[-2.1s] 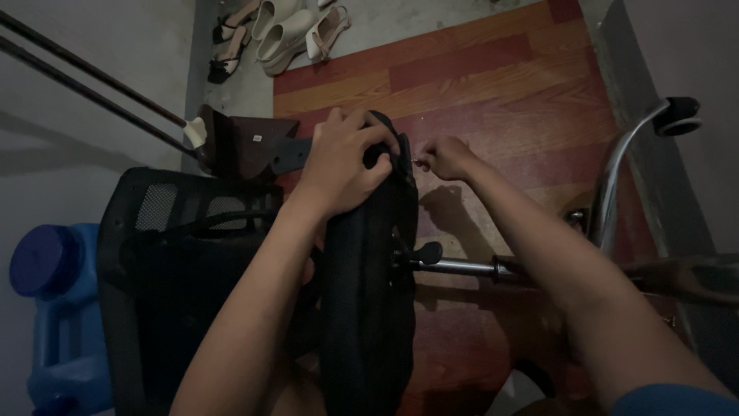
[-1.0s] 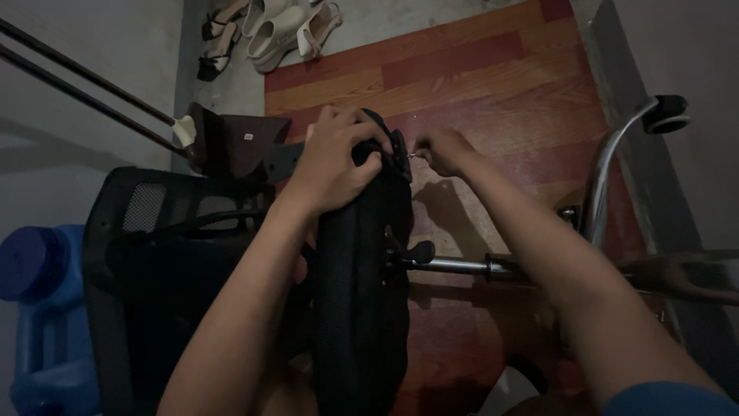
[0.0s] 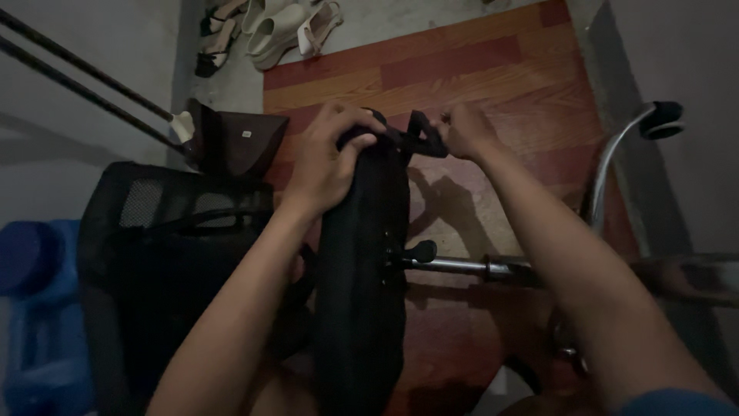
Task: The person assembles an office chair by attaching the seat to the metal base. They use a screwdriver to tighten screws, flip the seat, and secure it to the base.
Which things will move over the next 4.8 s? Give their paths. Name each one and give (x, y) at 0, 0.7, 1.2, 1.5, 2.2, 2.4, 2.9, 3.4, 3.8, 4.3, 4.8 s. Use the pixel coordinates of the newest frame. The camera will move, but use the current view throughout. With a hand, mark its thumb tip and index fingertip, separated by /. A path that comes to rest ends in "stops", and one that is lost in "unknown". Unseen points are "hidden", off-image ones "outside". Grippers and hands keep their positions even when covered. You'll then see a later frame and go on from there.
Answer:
black padded chair seat: (361, 266) (345, 306) stops
chrome wheeled chair base: (591, 273) (591, 273) (591, 273) (591, 273) (591, 273) (591, 273) (591, 273) (591, 273) (527, 240) (533, 263) (511, 260)
black mesh backrest with armrests: (179, 272) (147, 327) (123, 339) (151, 343) (183, 293) (177, 291) (170, 298) (179, 302) (179, 302) (179, 302) hidden
small metal hex key: (439, 122) (459, 99) (310, 128) (250, 217) (243, 211) (217, 210) (205, 211) (412, 251) outside (632, 317) (634, 329)
left hand: (368, 139)/(376, 129) (310, 111)/(314, 104) (150, 167)/(146, 164) (158, 247)/(150, 238) (153, 262)/(151, 251) (137, 274)/(118, 256) (140, 277)/(92, 265) (203, 275)/(183, 257) (582, 314)/(592, 282) (593, 352)/(591, 314) (586, 358)/(614, 340)
right hand: (435, 124)/(445, 129) (468, 92)/(451, 94) (310, 108)/(320, 127) (247, 200)/(268, 211) (241, 205)/(244, 223) (229, 203)/(227, 218) (217, 205)/(216, 219) (282, 197)/(295, 197) outside (630, 309)/(620, 314) (616, 321)/(615, 315)

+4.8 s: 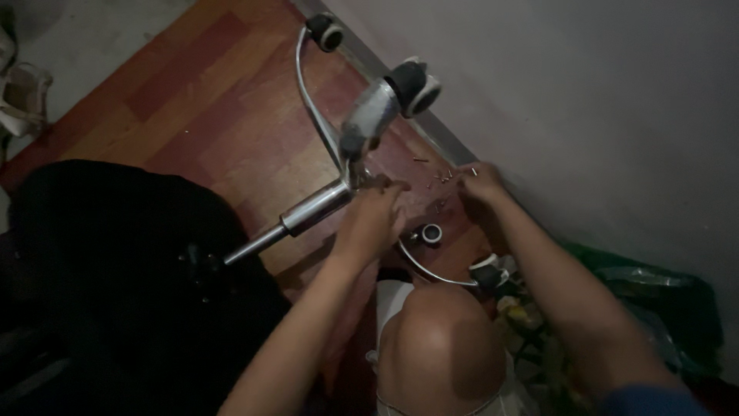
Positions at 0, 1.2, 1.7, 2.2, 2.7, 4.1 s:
small metal hex key: (471, 172) (449, 170) (454, 178) (459, 186) hidden hidden
left hand: (401, 210)/(407, 184) (405, 204)/(402, 167) (407, 205)/(402, 169) (406, 207)/(403, 172) stops
right hand: (457, 175)/(456, 171) (434, 172)/(444, 176) (446, 197)/(454, 197) (444, 189)/(452, 190) (454, 194)/(458, 192) (430, 160)/(437, 171)

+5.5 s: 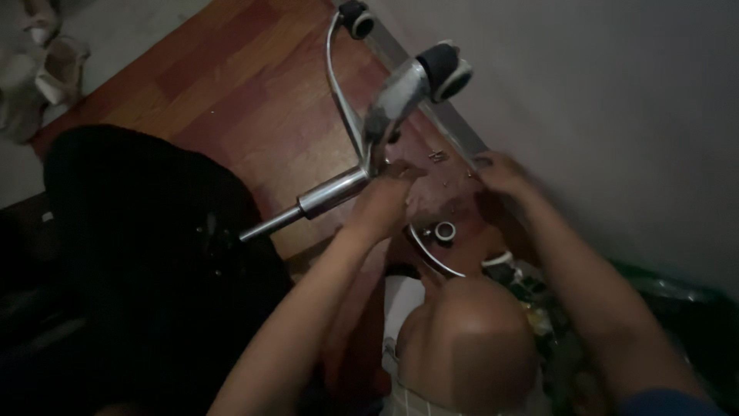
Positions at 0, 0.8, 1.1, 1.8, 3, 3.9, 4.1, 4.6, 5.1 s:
black padded chair seat: (167, 254) (167, 254) (167, 254) (167, 254) (217, 249) (199, 240) (215, 225) (260, 204) (247, 206)
chrome wheeled chair base: (372, 171) (371, 174) (369, 170) (359, 166) (396, 151) (347, 81) (326, 57) (303, 47) (296, 43)
left hand: (414, 199)/(422, 173) (385, 218)/(393, 196) (385, 212)/(394, 193) (378, 213)/(384, 189) (190, 220)/(97, 195) (127, 245)/(30, 237) (145, 238)/(61, 237) (198, 229)/(139, 226) (180, 230)/(115, 227)
right hand: (475, 174)/(478, 159) (449, 204)/(451, 197) (450, 179)/(456, 173) (466, 166)/(465, 166) (392, 164)/(399, 166) (350, 97)/(376, 108) (328, 77)/(361, 83) (306, 65)/(333, 59) (298, 62)/(330, 55)

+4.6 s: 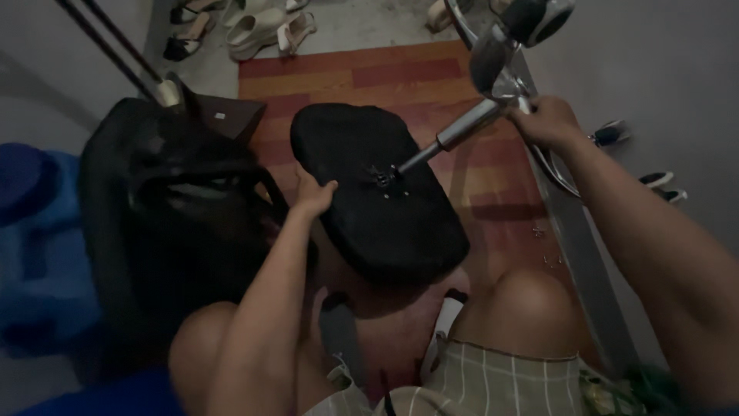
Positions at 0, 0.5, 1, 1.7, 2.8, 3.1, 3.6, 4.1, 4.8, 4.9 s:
black padded chair seat: (379, 191) (370, 186) (369, 190) (366, 188) (347, 186) (344, 185) (347, 183) (344, 182) stops
chrome wheeled chair base: (503, 98) (498, 93) (503, 93) (505, 93) (484, 114) stops
small metal hex key: hidden hidden hidden hidden (377, 195) (383, 177) (371, 194) (368, 194) (368, 192) (383, 186)
left hand: (335, 180)/(296, 154) (326, 173)/(285, 144) (333, 176)/(333, 161) (329, 178)/(325, 165) (317, 177)/(316, 164) (313, 173)/(312, 159) (316, 170)/(315, 151) (315, 167)/(312, 148) (314, 167)/(305, 146) (313, 169)/(306, 144)
right hand: (504, 110)/(520, 117) (499, 105)/(518, 113) (502, 111)/(521, 112) (529, 114)/(550, 95) (380, 192)/(376, 194) (387, 179)/(384, 179) (379, 189)/(374, 190) (379, 190)/(373, 192) (383, 190)/(377, 193) (390, 177)/(388, 179)

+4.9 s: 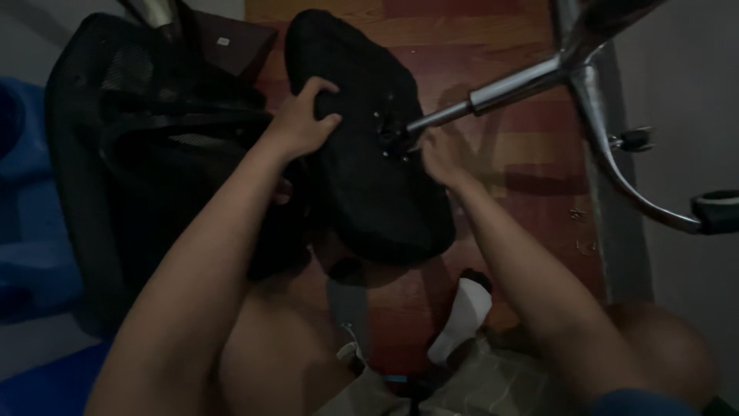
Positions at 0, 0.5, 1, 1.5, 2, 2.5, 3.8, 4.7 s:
black padded chair seat: (369, 139) (375, 139) (397, 135) (404, 133) (403, 135) (407, 138) (407, 127) (405, 138)
chrome wheeled chair base: (570, 64) (580, 64) (618, 80) (626, 79) (618, 83) (630, 92) (605, 80) (605, 80)
left hand: (339, 119)/(333, 86) (339, 114)/(337, 90) (362, 109)/(364, 86) (369, 107)/(371, 87) (379, 103)/(353, 43) (384, 117)/(345, 47) (374, 143)/(368, 99) (359, 148)/(354, 101)
right hand: (426, 137)/(423, 138) (470, 94)/(473, 104) (501, 101)/(502, 109) (505, 104)/(507, 115) (506, 105)/(516, 110) (508, 126)/(534, 128) (435, 145)/(435, 144) (426, 147)/(427, 145)

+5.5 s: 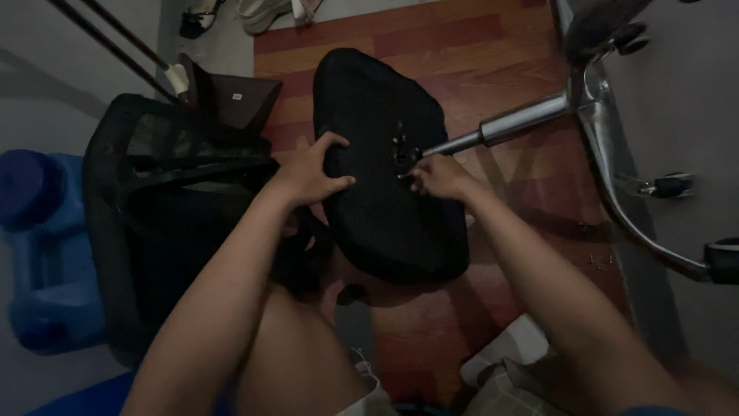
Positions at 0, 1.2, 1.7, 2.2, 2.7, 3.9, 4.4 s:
right hand: (416, 172)/(411, 177) (422, 170)/(417, 171) (422, 165)/(425, 172) (418, 170)/(410, 171) (417, 167)/(407, 170) (422, 168)/(419, 160) (414, 174)/(407, 177)

